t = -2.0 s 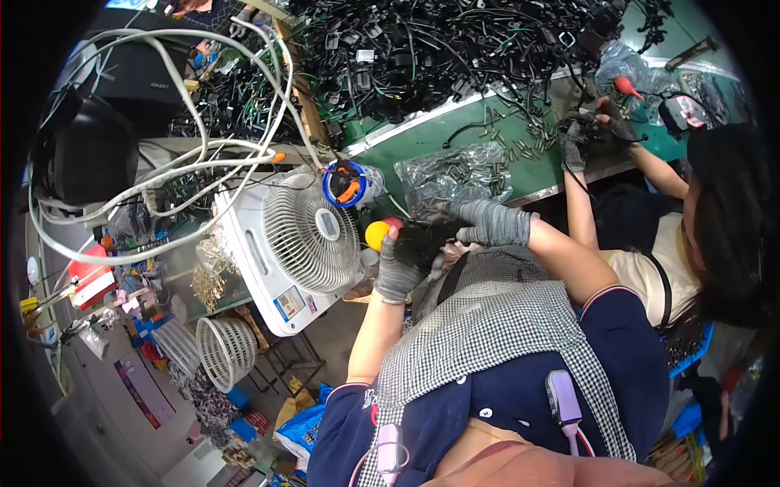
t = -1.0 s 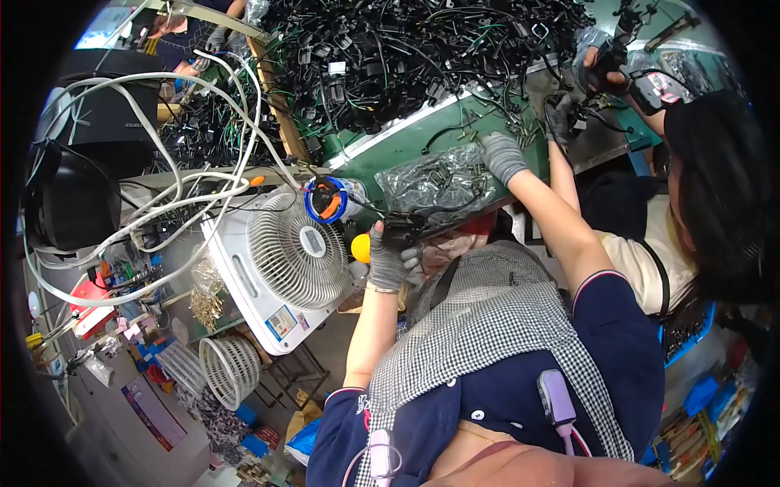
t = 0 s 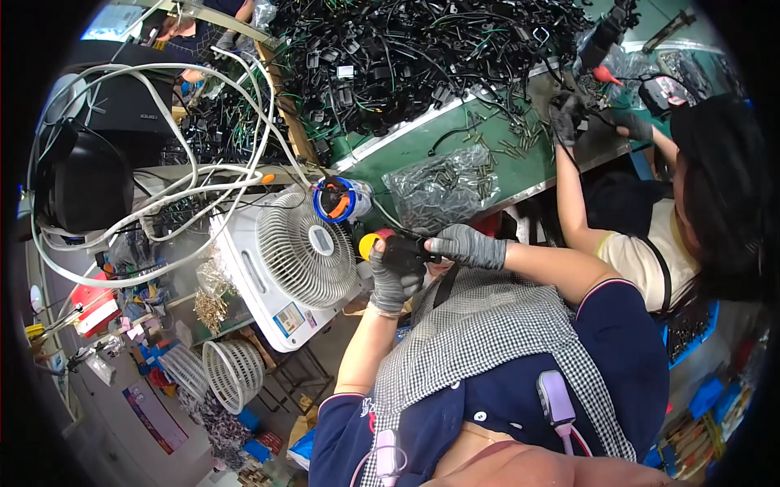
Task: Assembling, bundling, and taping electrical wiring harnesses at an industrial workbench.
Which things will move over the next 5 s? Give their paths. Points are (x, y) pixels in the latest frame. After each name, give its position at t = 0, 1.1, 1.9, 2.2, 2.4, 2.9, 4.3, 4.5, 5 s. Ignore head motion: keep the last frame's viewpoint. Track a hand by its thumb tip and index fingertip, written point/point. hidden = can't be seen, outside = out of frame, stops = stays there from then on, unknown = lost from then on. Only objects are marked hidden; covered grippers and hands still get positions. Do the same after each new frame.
black lever assembly with cable: (405, 252) (382, 240) (436, 84) outside outside hidden hidden hidden hidden
black lever assembly with cable: hidden hidden hidden hidden hidden (376, 113) (405, 273) (388, 260) (386, 222)
left hand: (375, 240)/(416, 234) (354, 213)/(410, 220) (378, 171)/(390, 170) (373, 124)/(368, 122) (377, 105)/(374, 109) (376, 110)/(374, 110) (373, 259)/(402, 240) (355, 254)/(388, 234) (358, 215)/(383, 196)
right hand: (425, 246)/(438, 256) (431, 246)/(420, 233) (486, 131)/(494, 134) (535, 41)/(539, 45) (479, 95)/(480, 98) (477, 113)/(479, 114) (434, 165)/(436, 160) (426, 170)/(423, 169) (424, 196)/(424, 177)

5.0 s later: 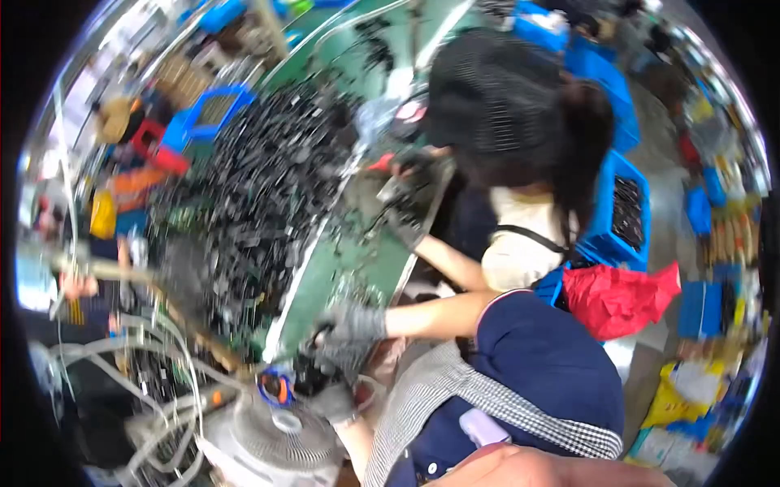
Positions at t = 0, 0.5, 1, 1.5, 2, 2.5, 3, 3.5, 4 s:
black lever assembly with cable: (313, 371) (320, 367) (324, 365) (320, 380) (319, 383) (338, 387) (340, 375) (347, 378) (347, 383)
left hand: (291, 378)/(298, 355) (294, 375)/(309, 345) (296, 379)/(312, 349) (298, 395)/(306, 364) (299, 402)/(304, 366) (311, 402)/(335, 359) (318, 385)/(340, 360) (325, 391)/(341, 358) (313, 388)/(341, 362)
right hand: (323, 337)/(316, 322) (333, 349)/(331, 342) (339, 346)/(333, 336) (348, 289)/(349, 287) (348, 305)/(351, 308) (363, 309)/(367, 311) (369, 257)/(370, 251) (354, 361)/(351, 349) (356, 366)/(364, 358)

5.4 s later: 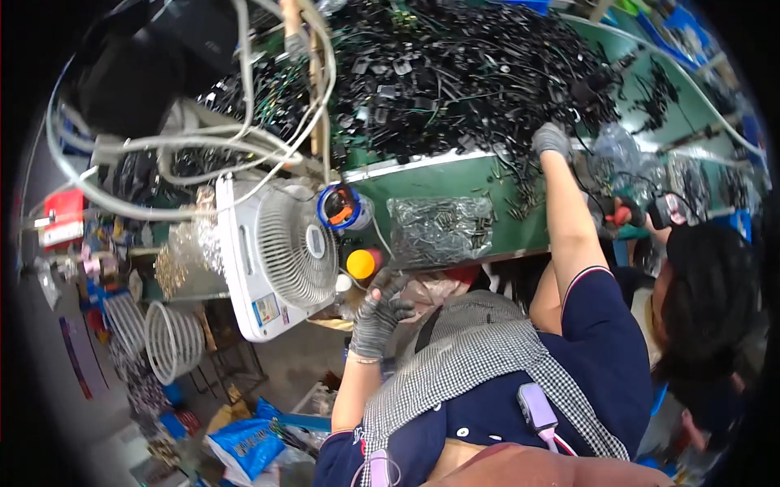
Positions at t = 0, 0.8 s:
left hand: (371, 293)/(388, 272) (344, 373)/(355, 357)
right hand: (533, 129)/(537, 134) (436, 321)/(441, 313)

